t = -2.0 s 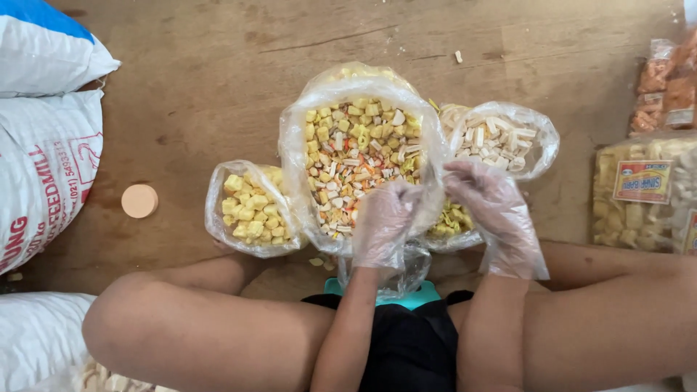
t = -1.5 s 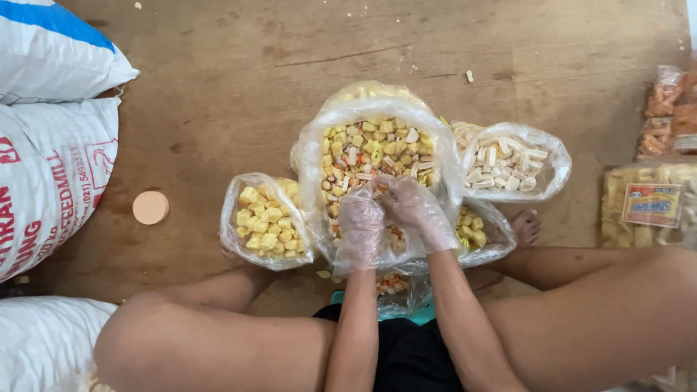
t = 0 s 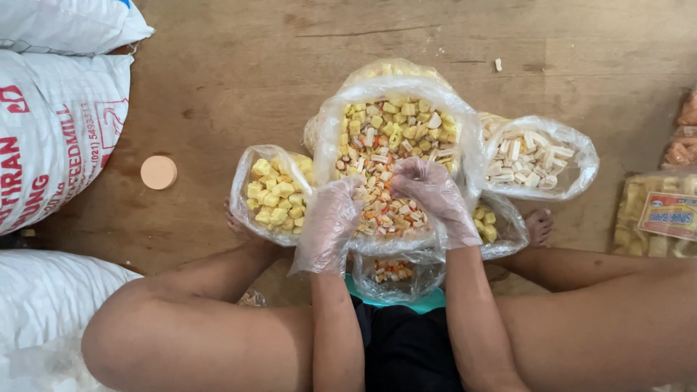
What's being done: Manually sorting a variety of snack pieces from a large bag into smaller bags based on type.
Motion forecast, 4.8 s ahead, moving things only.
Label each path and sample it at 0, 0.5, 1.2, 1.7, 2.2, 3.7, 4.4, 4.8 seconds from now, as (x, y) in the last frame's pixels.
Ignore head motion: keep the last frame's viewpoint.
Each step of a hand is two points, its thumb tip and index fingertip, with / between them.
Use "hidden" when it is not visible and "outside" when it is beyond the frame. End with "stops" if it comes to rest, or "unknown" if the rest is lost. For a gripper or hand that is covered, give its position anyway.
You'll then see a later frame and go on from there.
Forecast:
orange and white snack piece: hidden hidden hidden (385, 175) (348, 166) (365, 177) (421, 182) (471, 189)
left hand: (357, 198)/(361, 188) (356, 181)/(359, 164) (346, 192)/(355, 189) (383, 184)/(387, 177) (351, 171)/(347, 161) (366, 181)/(363, 161) (424, 184)/(433, 168) (455, 192)/(459, 167)
right hand: (390, 181)/(391, 172) (405, 171)/(398, 161) (380, 169)/(385, 167) (397, 178)/(400, 182) (375, 177)/(373, 170) (385, 186)/(383, 173) (419, 187)/(412, 172) (456, 194)/(452, 189)

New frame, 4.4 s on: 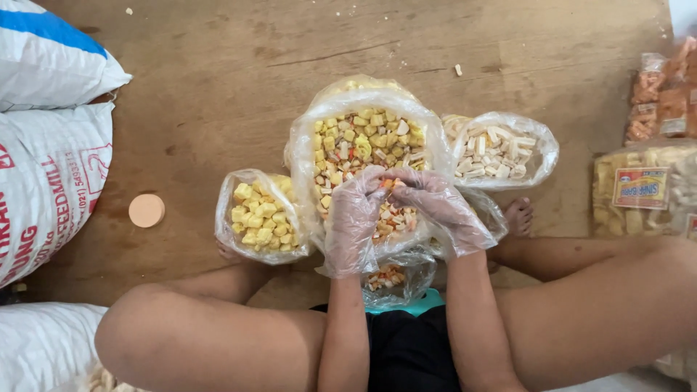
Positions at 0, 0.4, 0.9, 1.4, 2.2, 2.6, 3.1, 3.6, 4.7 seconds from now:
orange and white snack piece: (389, 184) (439, 185) (476, 212) hidden hidden hidden hidden hidden hidden
left hand: (390, 185)/(396, 169) (420, 188)/(420, 165) (358, 204)/(357, 191) (363, 219)/(367, 209) (355, 194)/(358, 188) (345, 209)/(345, 204) (344, 192)/(348, 198) (351, 181)/(359, 177) (356, 187)/(360, 177)
right hand: (389, 189)/(381, 176) (426, 192)/(422, 187) (473, 220)/(477, 209) (422, 205)/(412, 188) (365, 193)/(374, 185) (375, 197)/(374, 193) (369, 198)/(366, 196) (356, 189)/(353, 178) (356, 185)/(358, 180)

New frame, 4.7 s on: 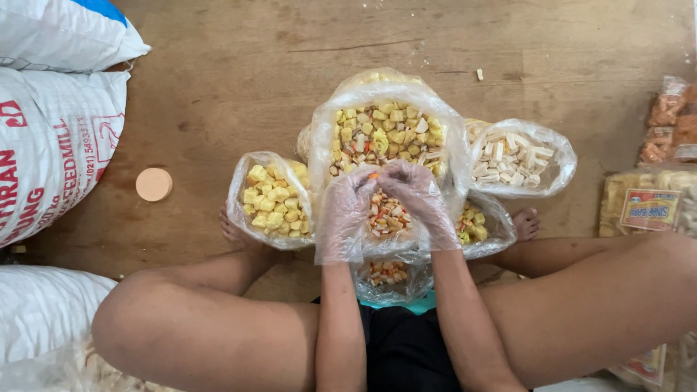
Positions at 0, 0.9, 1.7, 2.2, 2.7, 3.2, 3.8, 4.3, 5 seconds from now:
orange and white snack piece: (374, 176) (358, 172) hidden hidden (386, 181) (428, 187) (500, 224) hidden hidden
left hand: (376, 182)/(381, 172) (355, 173)/(355, 166) (358, 185)/(358, 185) (365, 189)/(368, 180) (387, 178)/(381, 156) (431, 194)/(429, 180) (406, 183)/(401, 168) (404, 196)/(400, 183) (393, 196)/(398, 192)
right hand: (374, 180)/(377, 175) (375, 190)/(370, 181) (370, 192)/(369, 187) (370, 189)/(372, 186) (381, 186)/(381, 170) (419, 196)/(416, 180) (490, 229)/(491, 222) (491, 212)/(488, 201) (397, 197)/(410, 185)

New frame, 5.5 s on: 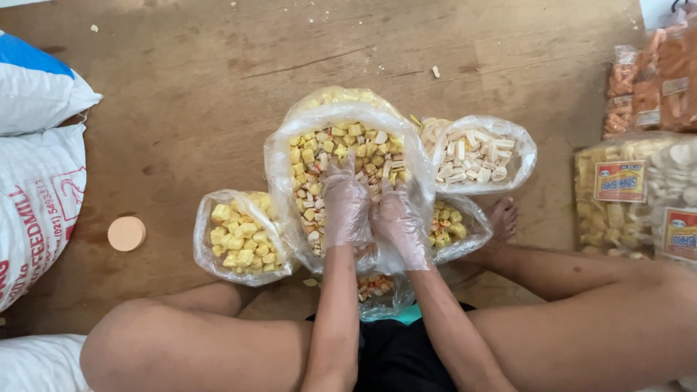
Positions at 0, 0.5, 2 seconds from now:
yellow curly snack piece: hidden (375, 187) (381, 208)
left hand: (370, 183)/(355, 159) (363, 181)/(356, 168) (397, 227)/(394, 205)
right hand: (370, 203)/(382, 183) (377, 198)/(380, 190) (386, 213)/(388, 195)

